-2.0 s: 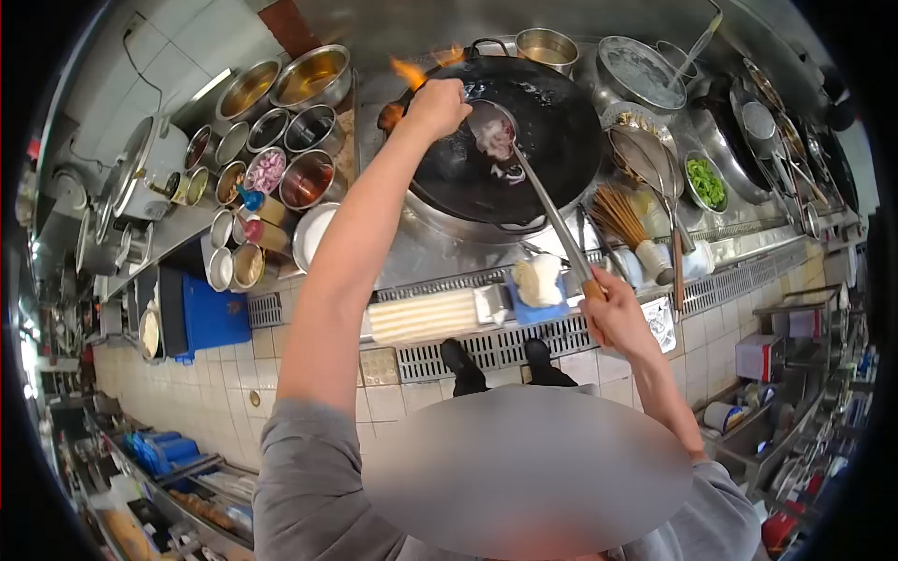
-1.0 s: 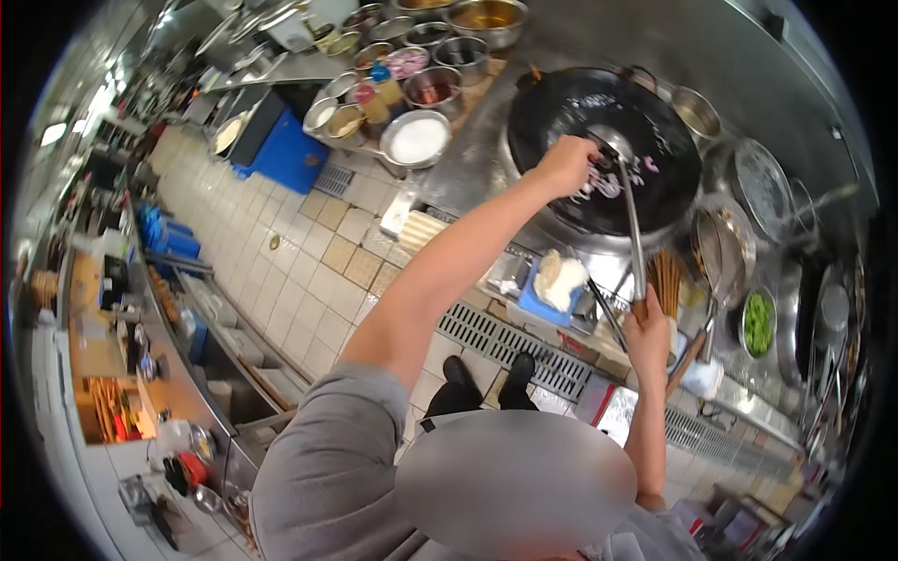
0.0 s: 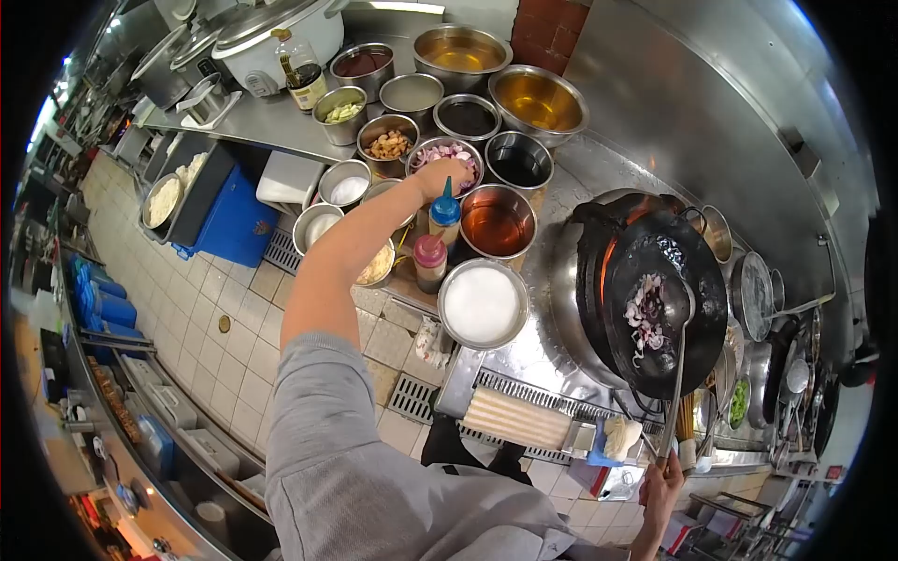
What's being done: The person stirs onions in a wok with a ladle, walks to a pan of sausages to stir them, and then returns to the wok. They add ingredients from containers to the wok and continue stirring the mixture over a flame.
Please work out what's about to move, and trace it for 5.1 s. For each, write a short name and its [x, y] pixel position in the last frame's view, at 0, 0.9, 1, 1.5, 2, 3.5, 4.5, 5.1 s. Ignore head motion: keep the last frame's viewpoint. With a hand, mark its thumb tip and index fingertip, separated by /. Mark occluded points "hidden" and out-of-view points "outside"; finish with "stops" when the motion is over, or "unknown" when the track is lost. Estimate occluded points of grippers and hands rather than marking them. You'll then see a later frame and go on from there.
long steel ladle with wooden handle: [681, 365] [701, 380] [698, 380] [674, 393] [674, 393] [678, 402] [721, 435] [701, 418]
small steel mixing bowl: hidden hidden hidden hidden hidden [275, 530] [721, 356] [388, 468]
handful of sliced red onion: [452, 165] [672, 317] [663, 331] hidden hidden hidden hidden hidden
left hand: [455, 190]/[470, 182] [678, 323]/[669, 313] [661, 334]/[664, 326] [664, 400]/[665, 393] outside outside [684, 356]/[681, 353] [408, 515]/[403, 515]
right hand: [653, 467]/[668, 446] [692, 464]/[701, 441] [689, 463]/[700, 442] [629, 500]/[626, 490] [576, 462]/[584, 442] [671, 450]/[683, 436] [686, 493]/[691, 468] [680, 466]/[682, 444]

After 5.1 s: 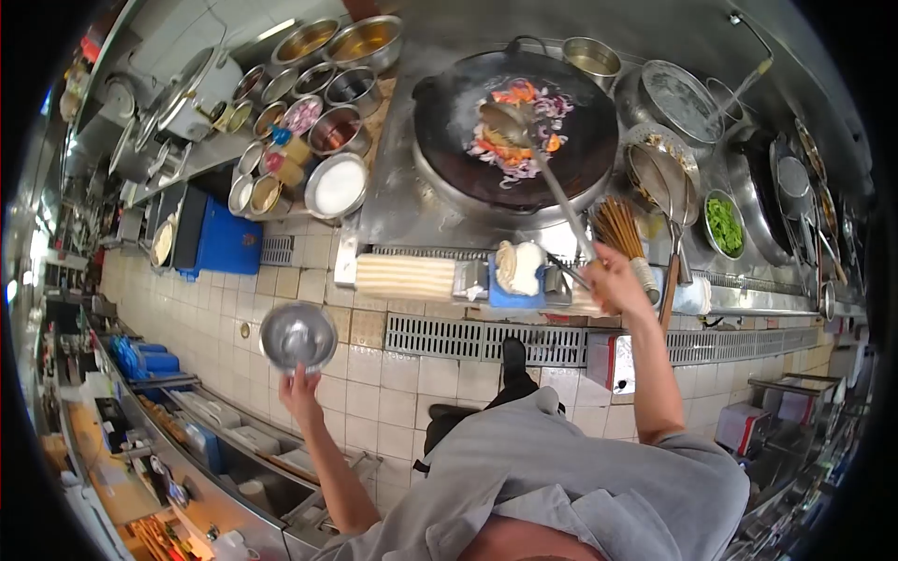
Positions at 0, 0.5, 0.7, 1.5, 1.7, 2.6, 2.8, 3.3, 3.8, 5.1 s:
long steel ladle with wooden handle: [551, 185] [452, 240] [474, 248] hidden hidden hidden hidden hidden hidden hidden
small steel mixing bowl: [297, 338] [269, 518] [277, 540] [248, 550] [248, 550] hidden hidden hidden hidden hidden
left hand: [299, 367]/[298, 370] [275, 532]/[280, 534] [277, 546]/[281, 545] [225, 454]/[227, 455] [217, 442]/[220, 444] [172, 390]/[173, 392] [169, 381]/[171, 383] [138, 355]/[140, 356] [116, 312]/[118, 313] [95, 252]/[97, 252]
right hand: [586, 270]/[587, 246] [468, 260]/[481, 228] [401, 332]/[404, 308] [193, 319]/[192, 308] [156, 329]/[154, 321] [182, 301]/[186, 298] [140, 284]/[141, 278] [149, 289]/[149, 291] [140, 277]/[140, 280] [94, 247]/[95, 248]

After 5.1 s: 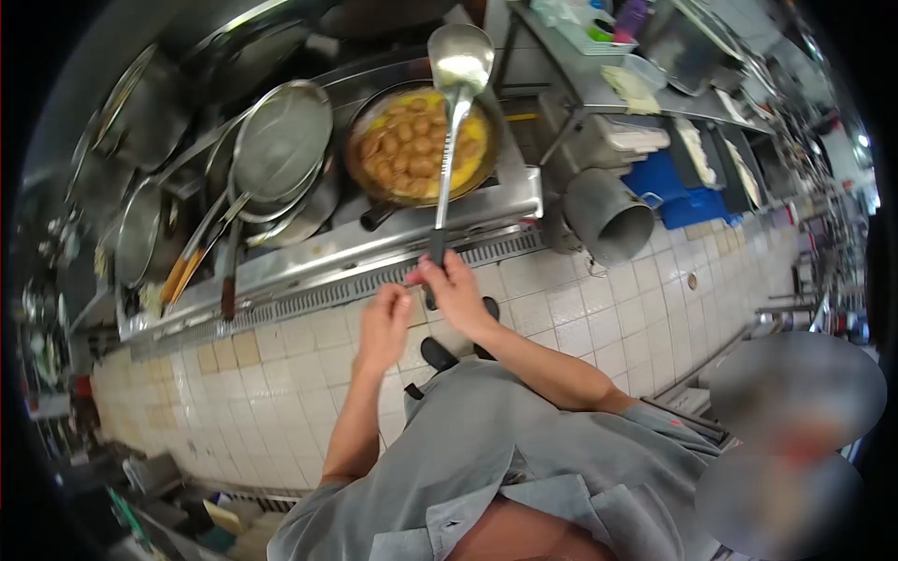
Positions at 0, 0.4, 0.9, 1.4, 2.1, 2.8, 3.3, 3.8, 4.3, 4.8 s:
steel ladle with black handle: [449, 147] [549, 147] [499, 126] [482, 126] [491, 174] [502, 175] [498, 137] [488, 144] [483, 171] [486, 218]
left hand: [409, 299]/[403, 294] [396, 221]/[362, 211] [378, 226]/[358, 215] [377, 226]/[359, 215] [375, 232]/[362, 218] stops
right hand: [425, 261]/[425, 264] [557, 237]/[555, 242] [540, 148]/[537, 123] [531, 132]/[519, 123] [578, 228]/[566, 193] [551, 241]/[551, 223] [532, 145]/[529, 150] [527, 151]/[520, 150] [535, 221]/[536, 197] [554, 272]/[552, 248]

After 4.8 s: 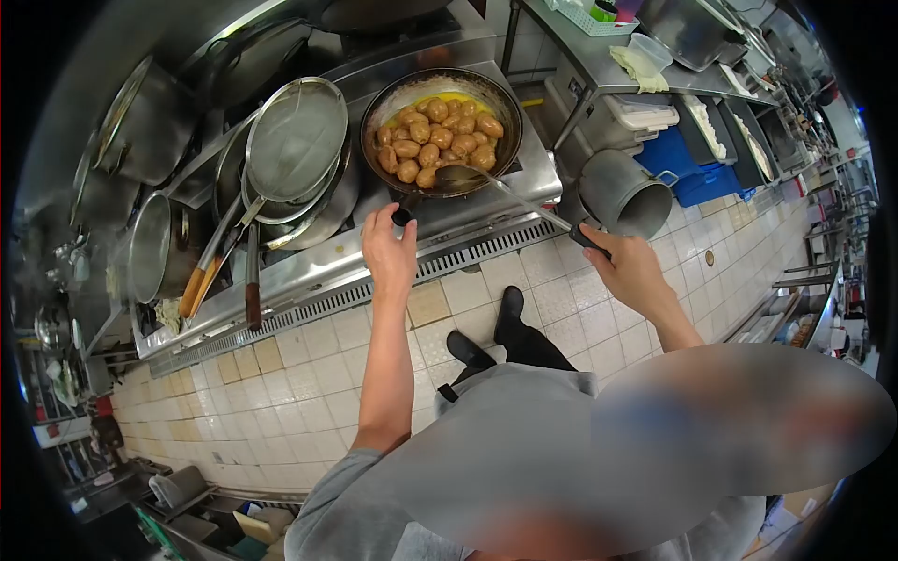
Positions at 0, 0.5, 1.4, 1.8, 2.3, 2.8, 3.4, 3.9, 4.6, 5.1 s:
steel ladle with black handle: [522, 202] [489, 12] outside outside [469, 42] [512, 136] [541, 213] [529, 159] [500, 139] [501, 145]
left hand: [410, 225]/[397, 208] [408, 229]/[385, 210] [444, 352]/[416, 342] [448, 362]/[420, 352] [422, 354]/[401, 340] [409, 267]/[391, 249] [410, 223]/[393, 209] [409, 224]/[394, 209] [405, 218]/[391, 201] [423, 300]/[405, 278]
right hand: [594, 253]/[589, 229] [544, 43]/[535, 40] outside outside [538, 48]/[536, 60] [568, 177]/[564, 165] [599, 259]/[593, 233] [574, 228]/[572, 211] [547, 148]/[540, 152] [562, 202]/[562, 183]

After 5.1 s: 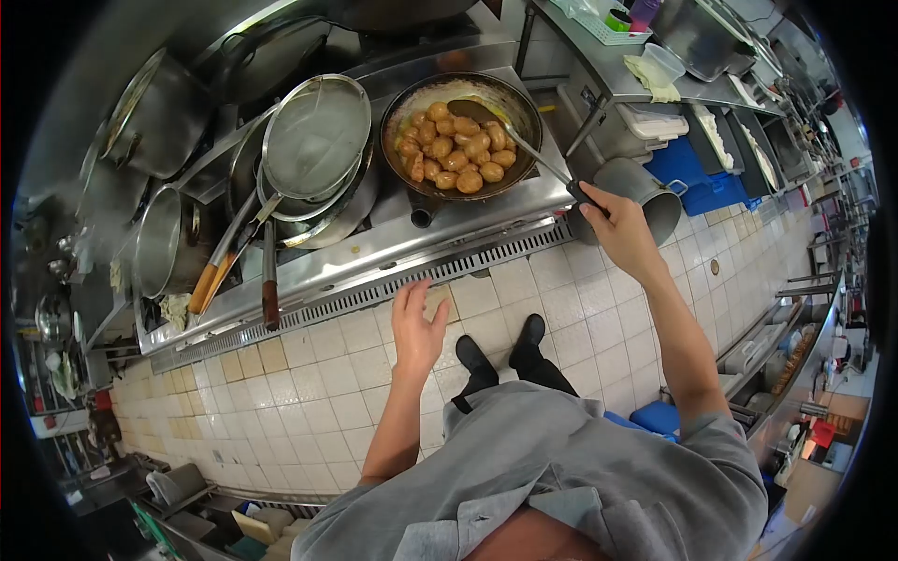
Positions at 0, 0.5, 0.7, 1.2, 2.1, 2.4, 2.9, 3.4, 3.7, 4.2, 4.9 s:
steel ladle with black handle: [530, 150] [379, 195] [330, 209] [324, 216] hidden hidden hidden hidden hidden hidden hidden
left hand: [445, 302]/[429, 280] [427, 348]/[411, 329] [416, 362]/[400, 348] [478, 372]/[468, 356] [646, 323]/[640, 319] [722, 261]/[718, 260] [772, 259]/[768, 256] [765, 252]/[759, 249] [809, 216]/[806, 212] [799, 232]/[796, 231] [817, 196]/[815, 195]
right hand: [588, 209]/[588, 190] [432, 243]/[419, 240] [370, 238]/[361, 254] [545, 316]/[531, 324] [775, 347]/[768, 346] [744, 382]/[738, 388] [797, 345]/[793, 347] [810, 310]/[807, 314] [800, 310]/[798, 313] [833, 253]/[832, 255] [834, 160]/[834, 158]

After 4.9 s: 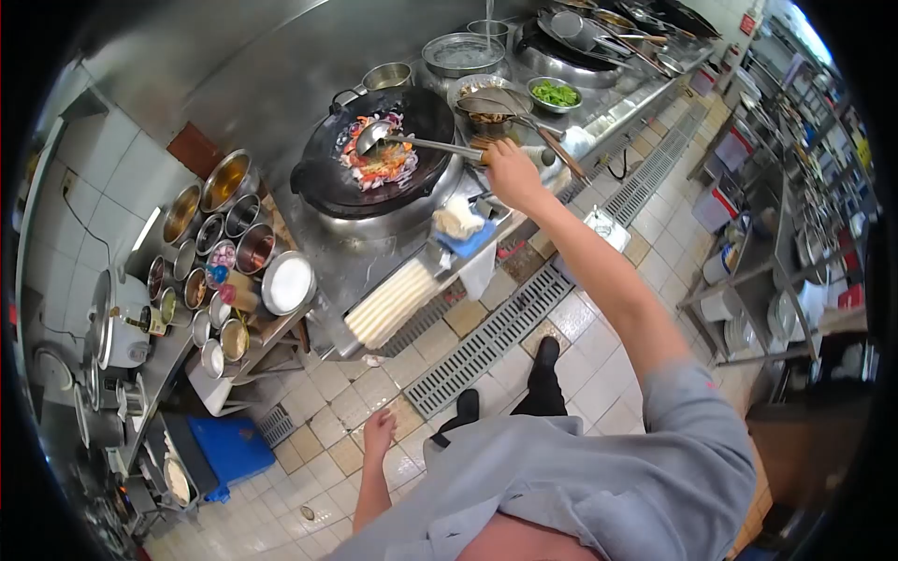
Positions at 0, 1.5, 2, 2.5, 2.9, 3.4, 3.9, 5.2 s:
long steel ladle with wooden handle: [428, 144] [436, 127] [437, 149] [431, 167] [337, 286] [251, 425] [262, 546] outside
left hand: [393, 417]/[390, 411] [528, 426]/[522, 430] [563, 427]/[560, 432] [555, 438]/[554, 438] [500, 499]/[497, 503] outside outside unknown
right hand: [488, 163]/[488, 148] [492, 148]/[485, 135] [505, 139]/[491, 138] [502, 162]/[488, 161] [418, 223]/[420, 221] [303, 483]/[295, 476] outside unknown

